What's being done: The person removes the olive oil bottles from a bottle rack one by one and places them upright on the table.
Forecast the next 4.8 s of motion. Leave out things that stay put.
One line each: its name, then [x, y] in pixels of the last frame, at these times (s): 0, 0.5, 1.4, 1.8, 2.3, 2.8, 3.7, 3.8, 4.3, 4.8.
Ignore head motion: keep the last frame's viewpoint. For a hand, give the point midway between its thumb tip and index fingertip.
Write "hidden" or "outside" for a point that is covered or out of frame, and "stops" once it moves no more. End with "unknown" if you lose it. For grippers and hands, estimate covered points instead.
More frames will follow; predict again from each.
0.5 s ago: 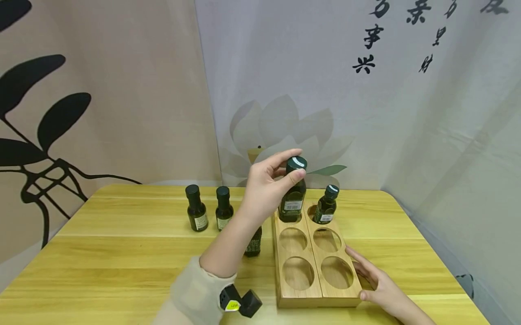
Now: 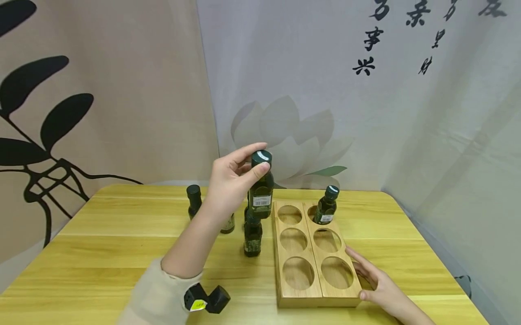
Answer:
dark green olive oil bottle: [260, 189] [229, 189] [221, 214] [219, 225] [220, 234] stops
left hand: [264, 156] [231, 158] [219, 191] [218, 202] [219, 211] [222, 205] [295, 202] [303, 201] [331, 191] [331, 185]

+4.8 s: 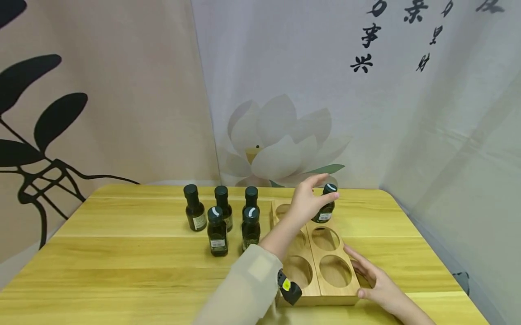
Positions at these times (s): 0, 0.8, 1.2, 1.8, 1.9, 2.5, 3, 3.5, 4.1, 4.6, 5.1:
dark green olive oil bottle: [326, 206] [327, 206] [325, 205] [325, 197] [325, 195] [317, 187] [290, 181] [257, 183] [215, 181] [193, 187] [181, 196]
left hand: [329, 184] [329, 187] [328, 186] [329, 172] [330, 170] [324, 158] [296, 151] [259, 151] [212, 150] [189, 153] [176, 165]

